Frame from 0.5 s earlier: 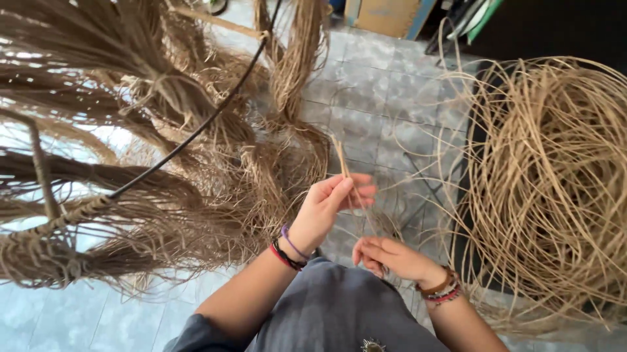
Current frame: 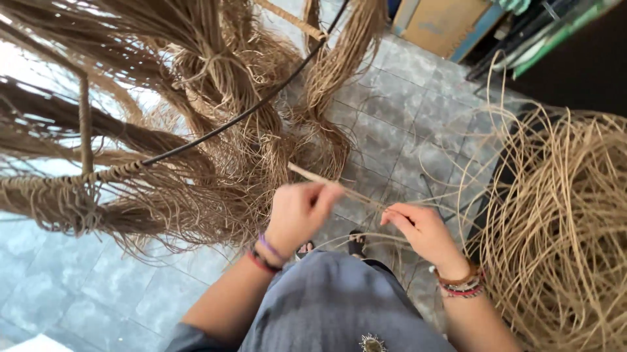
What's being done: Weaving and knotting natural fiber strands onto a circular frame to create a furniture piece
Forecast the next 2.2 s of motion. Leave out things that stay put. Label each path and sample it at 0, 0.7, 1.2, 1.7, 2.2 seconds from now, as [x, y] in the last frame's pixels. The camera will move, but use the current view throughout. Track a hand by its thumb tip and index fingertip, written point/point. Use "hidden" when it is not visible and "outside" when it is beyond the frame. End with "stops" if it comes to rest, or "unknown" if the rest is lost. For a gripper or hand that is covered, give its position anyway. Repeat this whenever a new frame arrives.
thin bunch of tan fiber strands: [351, 194] [325, 194] [275, 213] [238, 214] [245, 202]
left hand: [340, 188]/[328, 206] [335, 212]/[308, 162] [290, 224]/[261, 178] [242, 226]/[229, 196] [245, 210]/[224, 180]
right hand: [387, 212]/[382, 221] [344, 183]/[343, 187] [287, 206]/[289, 202] [246, 213]/[250, 211] [252, 197]/[248, 192]

